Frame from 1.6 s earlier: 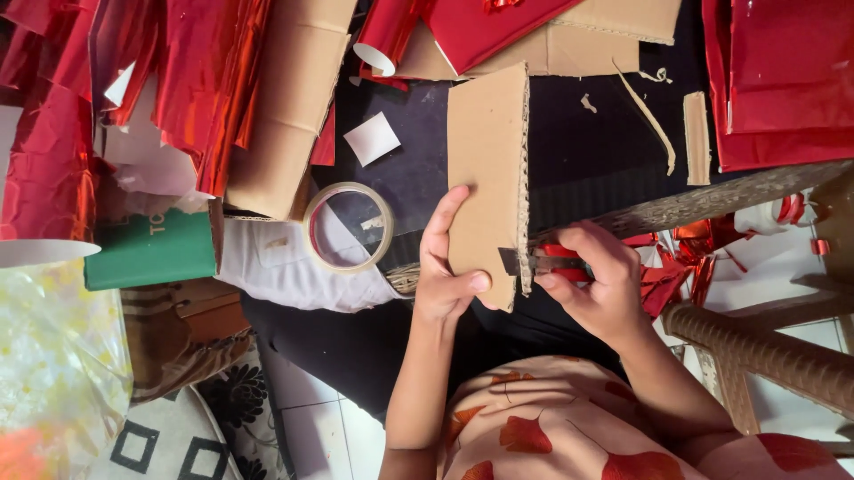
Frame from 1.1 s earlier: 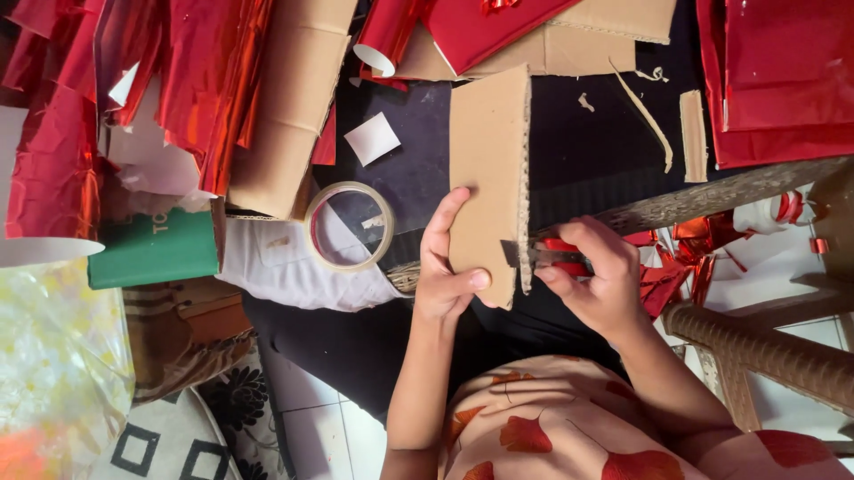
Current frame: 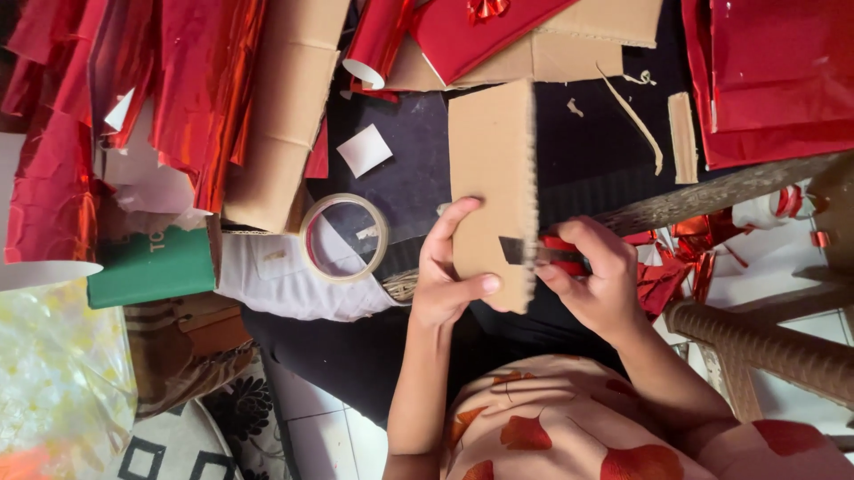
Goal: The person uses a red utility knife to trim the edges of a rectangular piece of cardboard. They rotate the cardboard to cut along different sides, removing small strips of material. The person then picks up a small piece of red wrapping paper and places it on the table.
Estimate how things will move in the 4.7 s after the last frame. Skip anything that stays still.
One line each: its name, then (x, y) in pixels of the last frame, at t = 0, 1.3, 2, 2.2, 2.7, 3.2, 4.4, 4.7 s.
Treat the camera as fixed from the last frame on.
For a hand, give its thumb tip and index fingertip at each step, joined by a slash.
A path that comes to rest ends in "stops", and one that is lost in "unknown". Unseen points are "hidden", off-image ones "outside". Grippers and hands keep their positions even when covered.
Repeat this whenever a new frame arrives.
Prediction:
rectangular cardboard piece: (494, 191) (488, 238) (490, 240) (482, 231) (500, 232) (517, 275) (488, 262) (495, 280)
red utility knife: (556, 253) (569, 278) (561, 281) (620, 255) (597, 241) (728, 110) (563, 291) (569, 293)
thin ragged cardboard strip: hidden hidden hidden (530, 244) (544, 217) (637, 146) (590, 75) (590, 75)
left hand: (495, 283)/(471, 199) (492, 292)/(461, 193) (501, 288)/(452, 179) (493, 269)/(431, 174) (527, 266)/(471, 175) (546, 314)/(512, 221) (495, 294)/(429, 205) (510, 320)/(452, 214)
right hand: (536, 268)/(549, 240) (552, 296)/(559, 258) (545, 298)/(555, 261) (562, 291)/(573, 245) (544, 240)/(553, 236) (656, 97)/(673, 107) (545, 318)/(551, 285) (555, 314)/(560, 285)

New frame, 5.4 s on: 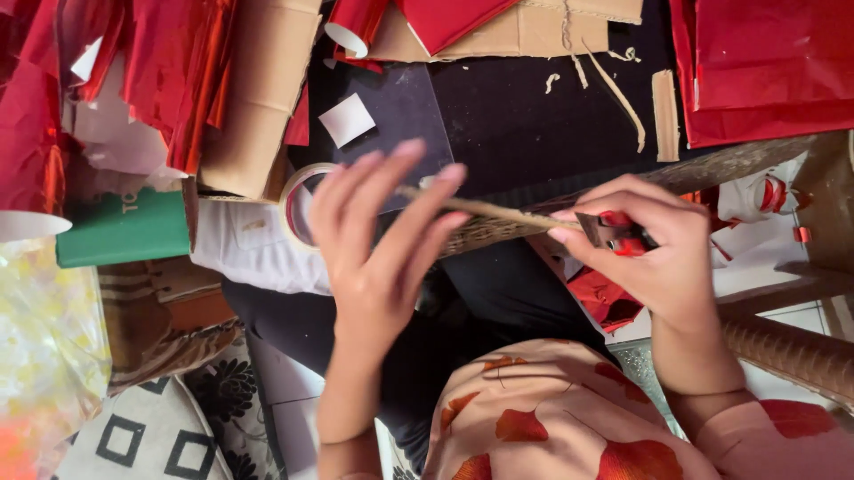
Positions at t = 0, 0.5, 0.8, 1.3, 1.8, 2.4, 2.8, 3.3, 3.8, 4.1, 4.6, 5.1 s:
rectangular cardboard piece: (494, 212) (528, 176) (535, 156) (524, 163) (518, 162) (523, 156) (525, 156) (531, 154) (541, 155) (538, 147) (544, 148) (507, 147)
red utility knife: (617, 236) (620, 191) (600, 237) (558, 259) (554, 256) (550, 255) (549, 253) (549, 261) (550, 257) (544, 258) (543, 255) (534, 245)
left hand: (458, 212)/(450, 172) (506, 191)/(512, 183) (507, 189)/(515, 176) (528, 213)/(524, 214) (521, 222)/(519, 215) (521, 219)/(521, 211) (520, 218)/(519, 208) (523, 220)/(520, 210) (526, 227)/(525, 215) (524, 221)/(522, 207) (528, 223)/(530, 207) (513, 216)/(502, 190)
right hand: (554, 228)/(563, 219) (560, 188)/(581, 172) (590, 255)/(586, 231) (560, 256)/(539, 253) (554, 255)/(537, 262) (552, 257)/(538, 256) (551, 257)/(536, 248) (552, 265)/(536, 270) (549, 259)/(537, 262) (546, 262)/(532, 268) (541, 258)/(533, 270) (534, 244)/(521, 256)

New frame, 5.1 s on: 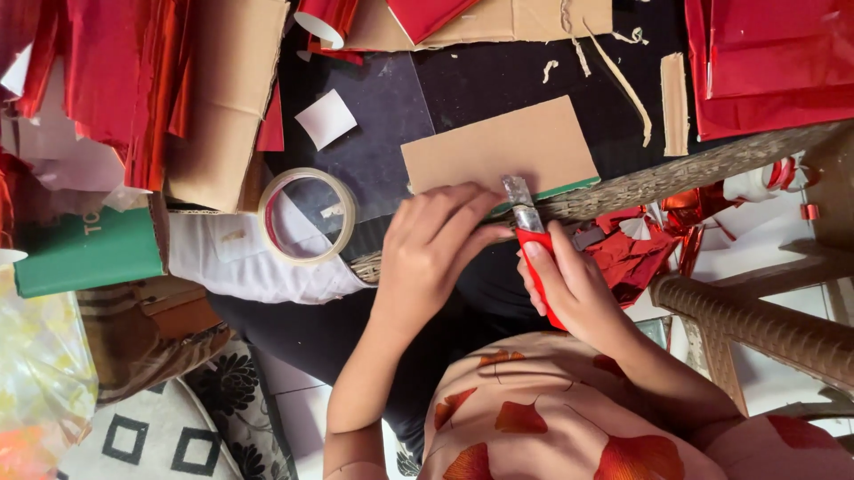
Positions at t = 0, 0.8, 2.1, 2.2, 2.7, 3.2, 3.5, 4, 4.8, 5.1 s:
rectangular cardboard piece: (500, 155) (493, 152) (486, 182) (486, 182) (486, 182) (490, 172) (493, 173) (496, 177) (537, 154) (549, 144)
red utility knife: (532, 248) (523, 257) (511, 267) (508, 268) (539, 256) (509, 235) (492, 230) (513, 207) (568, 209) (672, 185)
left hand: (508, 228)/(496, 201) (489, 219)/(487, 209) (480, 223)/(466, 220) (449, 213)/(442, 209) (368, 184)/(386, 159) (436, 225)/(442, 215) (437, 230)/(429, 192) (456, 230)/(457, 221) (424, 210)/(413, 193) (451, 194)/(426, 129)
right hand: (533, 247)/(520, 259) (523, 262)/(512, 265) (505, 262)/(495, 270) (504, 268)/(498, 276) (531, 260)/(523, 255) (485, 230)/(484, 222) (488, 220)/(480, 212) (515, 200)/(502, 194) (541, 192)/(552, 200) (610, 177)/(614, 184)

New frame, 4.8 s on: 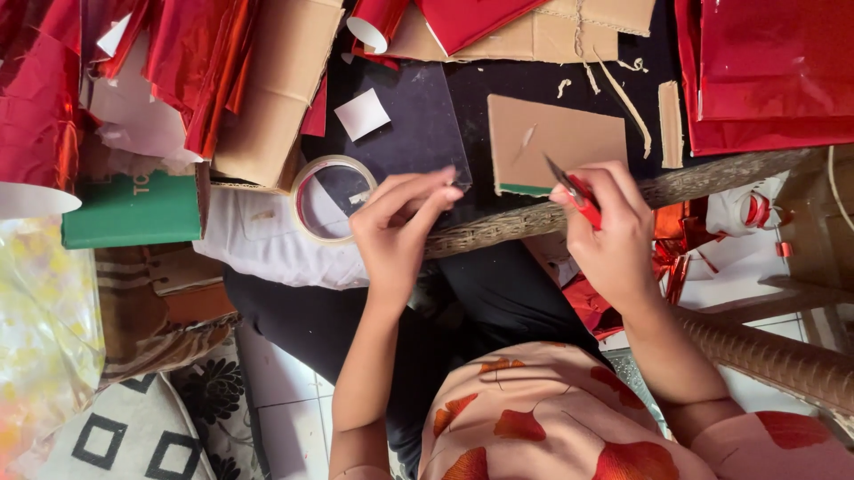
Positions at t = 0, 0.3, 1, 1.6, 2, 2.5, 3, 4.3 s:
rectangular cardboard piece: (556, 147) (570, 135) (479, 203) (468, 227) (482, 236) (501, 240) (490, 224) (484, 236)
red utility knife: (580, 200) (672, 174) (585, 189) (529, 253) (544, 252) (594, 219) (601, 213) (573, 124)
left hand: (454, 189)/(446, 172) (480, 175)/(461, 118) (493, 219)/(467, 157) (477, 253)/(452, 153) (487, 266)/(468, 164) (503, 277)/(489, 178) (523, 258)/(490, 181) (485, 278)/(488, 234)
right hand: (556, 185)/(566, 192) (621, 167)/(623, 175) (552, 194)/(539, 193) (511, 274)/(521, 206) (525, 275)/(531, 208) (540, 239)/(542, 222) (537, 218)/(550, 220) (537, 123)/(583, 80)

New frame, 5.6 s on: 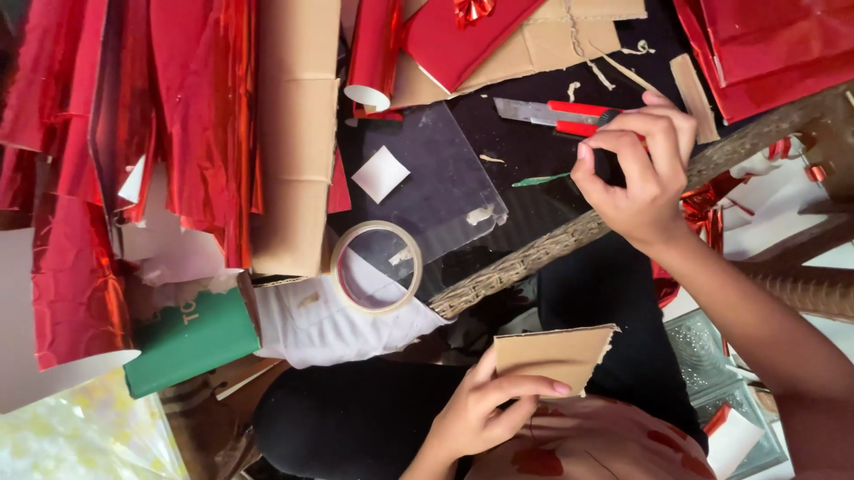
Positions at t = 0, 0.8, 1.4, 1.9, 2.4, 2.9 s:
rectangular cardboard piece: (552, 360) (562, 337) (587, 214) (590, 272) (640, 167) (604, 210)
small roll of red wrapping paper: (375, 51) (375, 51) (375, 51) outside (653, 39) (523, 89)
left hand: (531, 387)/(558, 388) (543, 365)/(525, 374) (518, 163)/(450, 111) (360, 20)/outside (484, 219)/(475, 207) (435, 224)/(449, 242)
right hand: (585, 139)/(591, 141) (569, 166)/(571, 175) (602, 184)/(595, 172) (605, 221)/(581, 227) (797, 194)/(615, 99) (589, 178)/(543, 164)

